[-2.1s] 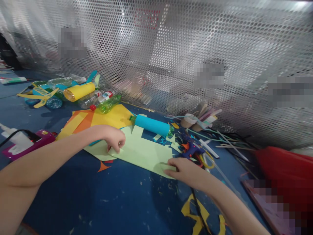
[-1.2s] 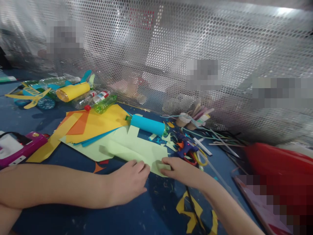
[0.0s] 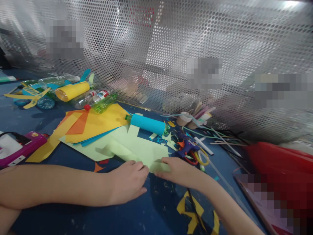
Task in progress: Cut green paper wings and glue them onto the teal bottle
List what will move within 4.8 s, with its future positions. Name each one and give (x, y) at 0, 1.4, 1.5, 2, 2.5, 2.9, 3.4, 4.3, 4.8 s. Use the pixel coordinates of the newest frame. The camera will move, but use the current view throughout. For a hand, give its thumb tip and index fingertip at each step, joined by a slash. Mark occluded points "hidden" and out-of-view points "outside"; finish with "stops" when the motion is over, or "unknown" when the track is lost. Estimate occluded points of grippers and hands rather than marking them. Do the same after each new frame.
left hand: (147, 190)/(144, 177) (146, 192)/(143, 181) (146, 191)/(143, 181) (147, 190)/(143, 180) (140, 187)/(137, 166) (134, 182)/(120, 165) (139, 184)/(111, 177) (125, 158)/(126, 148) (124, 164)/(124, 152)
right hand: (156, 171)/(161, 170) (166, 176)/(170, 167) (169, 177)/(172, 167) (154, 169)/(159, 170) (154, 170)/(158, 171) (153, 170)/(159, 172) (153, 170)/(158, 172) (154, 167)/(158, 170) (151, 159)/(153, 155)

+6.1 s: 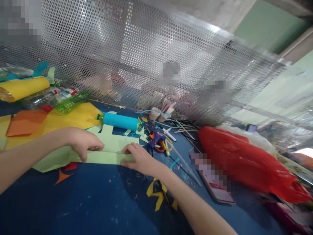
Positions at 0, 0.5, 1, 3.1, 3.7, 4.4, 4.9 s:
light green paper sheet: (109, 150) (109, 150) (110, 150) (120, 126) (118, 148) (120, 144) (120, 150)
left hand: (85, 159)/(93, 155) (74, 157)/(92, 154) (77, 151)/(82, 153) (102, 107)/(111, 118) (113, 125)/(120, 133) (116, 132)/(116, 134) (118, 137)/(115, 141)
right hand: (123, 165)/(125, 155) (133, 166)/(126, 154) (140, 166)/(125, 152) (142, 133)/(141, 131) (132, 142)/(134, 139) (142, 133)/(141, 137) (145, 131)/(144, 135)

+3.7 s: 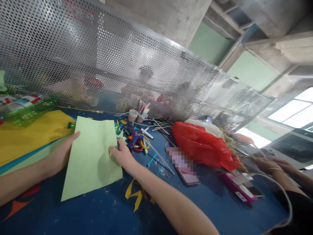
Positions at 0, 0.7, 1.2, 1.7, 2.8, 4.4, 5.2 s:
light green paper sheet: (93, 157) (94, 152) (95, 158) hidden (79, 125) hidden (72, 113)
red and yellow scissors: (141, 144) (141, 144) (141, 144) (141, 144) (137, 145) (115, 146) (114, 147)
left hand: (83, 132)/(95, 140) (88, 139)/(90, 142) (91, 145)/(89, 149) unknown
right hand: (109, 147)/(111, 144) (117, 137)/(117, 140) (120, 134)/(120, 138) (128, 128)/(124, 132) (136, 139)/(136, 137) (112, 139)/(108, 155) (109, 144)/(111, 158)

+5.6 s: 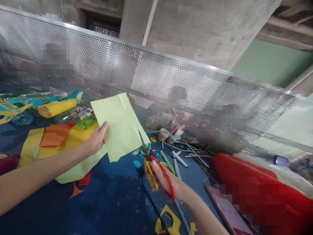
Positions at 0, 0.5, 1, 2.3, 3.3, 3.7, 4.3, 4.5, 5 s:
light green paper sheet: (120, 125) (120, 125) (120, 125) (126, 130) (126, 132) (126, 132) (126, 132) (126, 133) (126, 136)
left hand: (109, 123)/(113, 122) (109, 122)/(113, 121) (108, 122)/(112, 121) (119, 131)/(120, 126) (120, 133)/(122, 129) (120, 133)/(122, 128) (120, 133)/(122, 128) (120, 133)/(122, 129) (122, 135)/(123, 130)

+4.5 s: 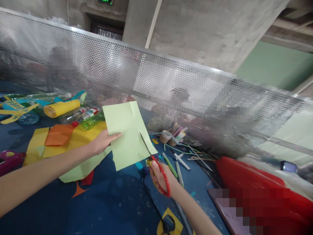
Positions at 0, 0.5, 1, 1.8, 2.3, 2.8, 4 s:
light green paper sheet: (128, 134) (128, 137) (130, 137) (130, 137) (132, 142) stops
left hand: (122, 134)/(124, 130) (124, 135)/(126, 131) (125, 137)/(127, 132) (125, 137)/(126, 134) (127, 140)/(128, 137) stops
right hand: (150, 158)/(152, 172) (151, 160)/(148, 180) (155, 158)/(145, 176) (157, 157)/(149, 178) (152, 158)/(143, 177) (154, 157)/(150, 176) (151, 158)/(151, 175)

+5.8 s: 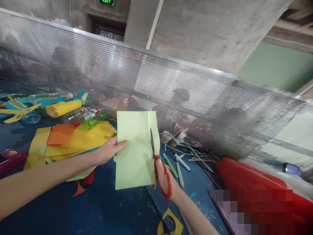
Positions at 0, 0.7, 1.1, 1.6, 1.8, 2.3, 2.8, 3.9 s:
light green paper sheet: (137, 149) (137, 149) (136, 151) (133, 152) (134, 153) (135, 157) (135, 158) (132, 151)
left hand: (130, 142)/(134, 141) (131, 142)/(133, 141) (130, 142)/(133, 139) (131, 138)/(133, 140) (130, 141)/(133, 142) (131, 143)/(135, 144) (132, 143)/(135, 146) (123, 96)/(142, 110)
right hand: (156, 156)/(148, 172) (155, 157)/(152, 171) (154, 158)/(154, 171) (154, 159)/(147, 169) unknown

